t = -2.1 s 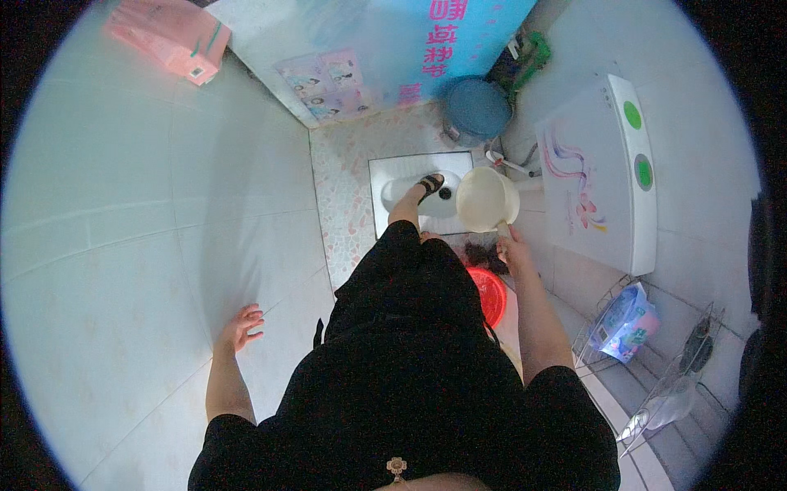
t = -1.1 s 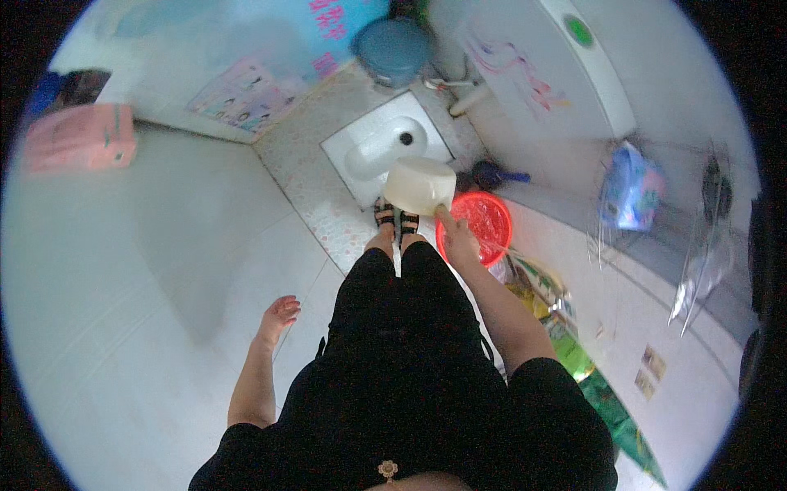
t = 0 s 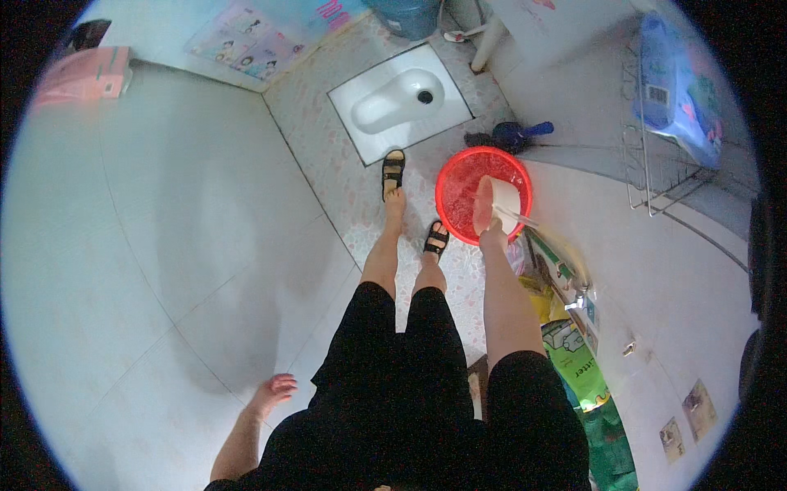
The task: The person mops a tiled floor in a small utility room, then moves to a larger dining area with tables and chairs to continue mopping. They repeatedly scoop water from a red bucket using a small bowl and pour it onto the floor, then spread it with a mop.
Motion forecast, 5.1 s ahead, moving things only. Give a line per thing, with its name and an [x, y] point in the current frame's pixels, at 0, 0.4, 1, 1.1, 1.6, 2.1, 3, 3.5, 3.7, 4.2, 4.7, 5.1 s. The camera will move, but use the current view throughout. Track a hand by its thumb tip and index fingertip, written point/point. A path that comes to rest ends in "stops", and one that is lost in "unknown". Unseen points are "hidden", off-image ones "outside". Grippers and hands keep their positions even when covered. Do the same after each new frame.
cream plastic water scoop: [497, 205] [482, 204] [439, 148] [434, 149] [400, 147] [477, 190] stops
left hand: [290, 390]/[292, 378] [280, 366]/[285, 360] [266, 335]/[270, 329] [265, 331]/[269, 325] [251, 311]/[255, 303] [245, 292]/[250, 285] [266, 310]/[270, 304] [334, 397]/[334, 386] [353, 414]/[352, 405] [368, 428]/[368, 421] [378, 432]/[378, 426] [394, 429]/[394, 424]
right hand: [485, 231]/[493, 224] [499, 237]/[501, 227] [467, 184]/[464, 161] [465, 181]/[460, 158] [419, 186]/[420, 161] [480, 218]/[475, 225] [554, 292]/[556, 297] [555, 290]/[572, 288] [570, 283]/[575, 284] [565, 282]/[573, 284] [570, 282]/[580, 279] [439, 352]/[440, 339]

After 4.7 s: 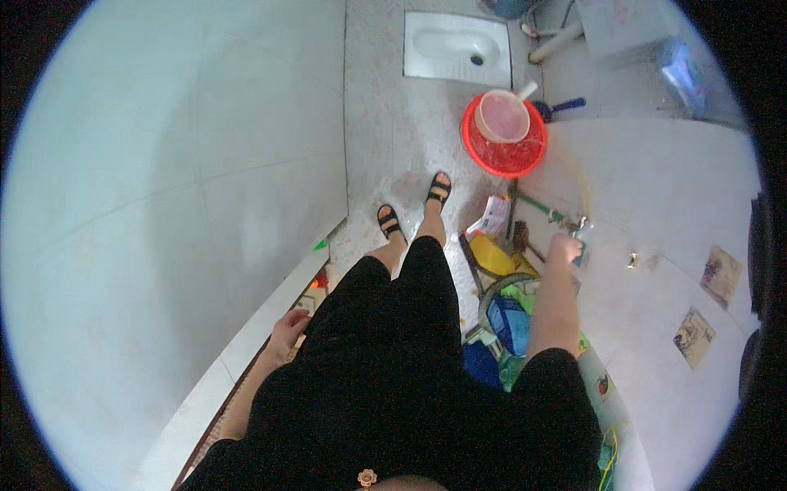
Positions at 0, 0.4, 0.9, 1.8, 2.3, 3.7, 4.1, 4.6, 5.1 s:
gray flat mop with metal pole: hidden hidden [272, 326] [272, 326] [208, 297] [247, 316] [250, 345] [239, 380] [238, 380]
left hand: [308, 319]/[309, 313] [321, 331]/[323, 327] [405, 347]/[407, 347] [323, 414]/[319, 418] [236, 479]/[234, 486] [145, 431]/[140, 431] [113, 419]/[108, 419] [93, 398]/[92, 401] [96, 400]/[94, 402]
right hand: [556, 238]/[565, 241] [416, 244]/[420, 233] [484, 159]/[485, 158] [340, 288]/[342, 278] [242, 345]/[240, 332] [239, 333]/[237, 328] [233, 346]/[235, 340] [218, 365]/[225, 360] [210, 349]/[214, 347]

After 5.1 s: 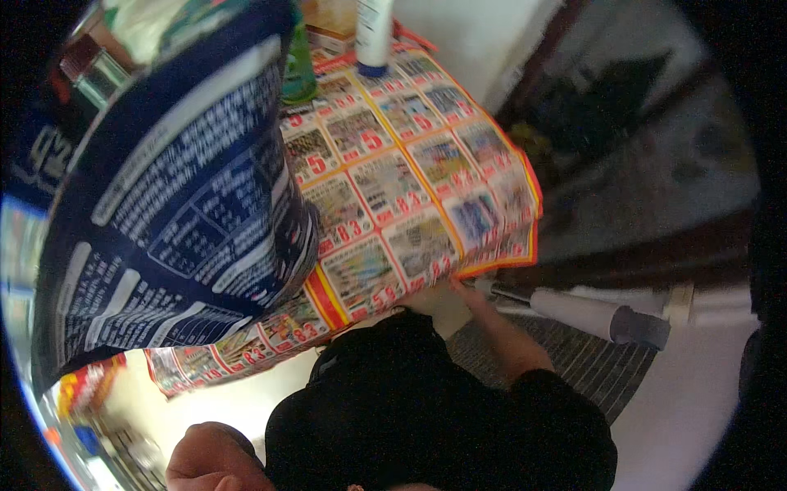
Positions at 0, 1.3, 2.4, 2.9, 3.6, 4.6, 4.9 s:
gray flat mop with metal pole: [507, 295] [446, 384] [211, 477] [246, 482] [150, 482] outside outside
left hand: outside outside outside outside [95, 481]/[100, 483] outside unknown
right hand: [454, 278]/[454, 277] [422, 316]/[424, 312] [267, 407]/[268, 406] [314, 381]/[315, 379] [216, 435]/[218, 436] [204, 442]/[205, 442] [183, 447]/[185, 446]

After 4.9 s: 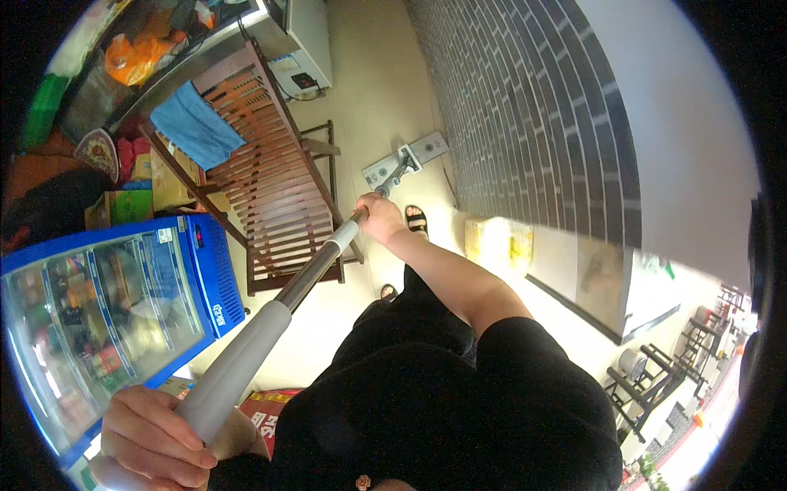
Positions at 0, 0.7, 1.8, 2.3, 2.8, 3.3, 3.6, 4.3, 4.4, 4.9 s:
gray flat mop with metal pole: [334, 248] [315, 391] [349, 428] [384, 418] [514, 415] [558, 413] [528, 429] [539, 402] [566, 393] [623, 393]
left hand: outside/[164, 482] outside outside outside/[223, 485] outside outside outside outside [537, 484]/[541, 478] [620, 441]/[618, 445]
right hand: [361, 214]/[361, 211] [342, 312]/[341, 307] [345, 383]/[347, 377] [381, 387]/[384, 382] [499, 375]/[501, 372] [538, 363]/[540, 358] [499, 373]/[500, 369] [518, 380]/[518, 375] [546, 366]/[547, 364] [612, 362]/[614, 359]

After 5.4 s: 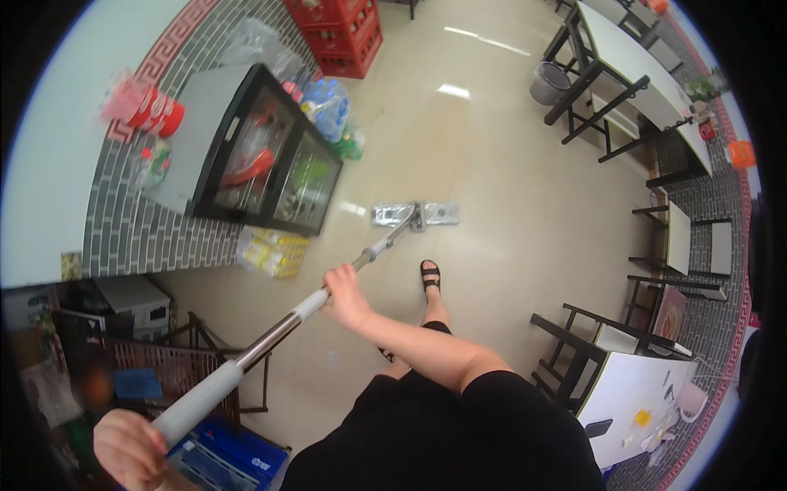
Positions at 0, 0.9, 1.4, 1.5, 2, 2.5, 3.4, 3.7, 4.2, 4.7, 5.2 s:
gray flat mop with metal pole: [307, 307] [370, 147] [416, 159] [430, 180] [347, 354] [306, 376] [521, 216] [456, 296] [284, 395] [388, 367] [499, 321]
left hand: [137, 456]/[148, 473] [319, 240]/[323, 258] [386, 238]/[378, 244] [374, 282]/[367, 290] outside outside [511, 272]/[507, 294] [335, 429]/[327, 444] [124, 485]/outside outside [446, 469]/[433, 466]
right hand: [324, 303]/[327, 286] [372, 158]/[369, 155] [401, 166]/[411, 162] [423, 184]/[426, 181] [366, 311]/[372, 310] [295, 388]/[293, 383] [512, 204]/[511, 201] [454, 266]/[458, 266] [307, 362]/[307, 359] [403, 324]/[400, 322] [482, 276]/[487, 280]

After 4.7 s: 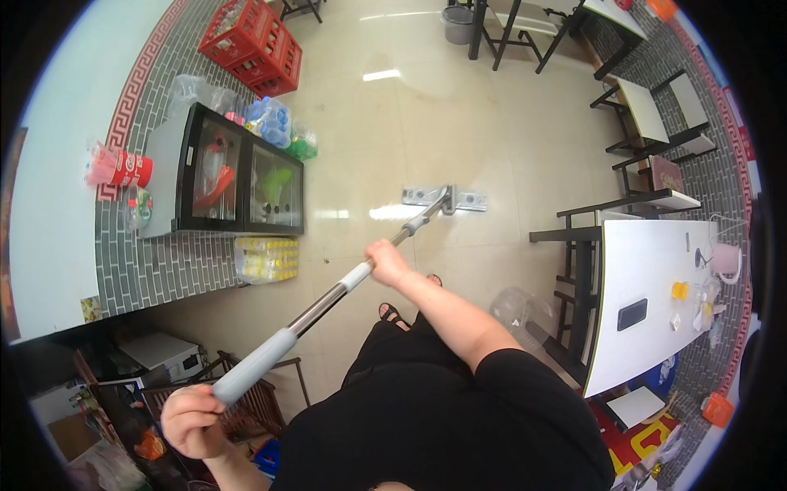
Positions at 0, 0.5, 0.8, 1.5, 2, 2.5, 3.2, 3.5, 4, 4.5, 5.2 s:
gray flat mop with metal pole: [347, 282] [427, 200] [367, 216] [392, 201] [462, 127] [451, 102] [415, 212] [385, 258] [402, 88] [425, 10] [331, 158]
left hand: [201, 419]/[212, 419] [326, 275]/[320, 283] [139, 207]/[140, 216] [225, 38]/[191, 43] outside outside [407, 67]/[427, 94] [368, 130]/[386, 161] outside outside [320, 55]/[336, 78]
right hand: [373, 262]/[370, 261] [426, 191]/[433, 193] [384, 219]/[387, 220] [427, 241]/[423, 241] [467, 191]/[467, 193] [439, 170]/[438, 167] [421, 246]/[417, 251] [392, 283]/[387, 285] [414, 112]/[413, 113] [441, 9]/[440, 10] [348, 196]/[346, 195]

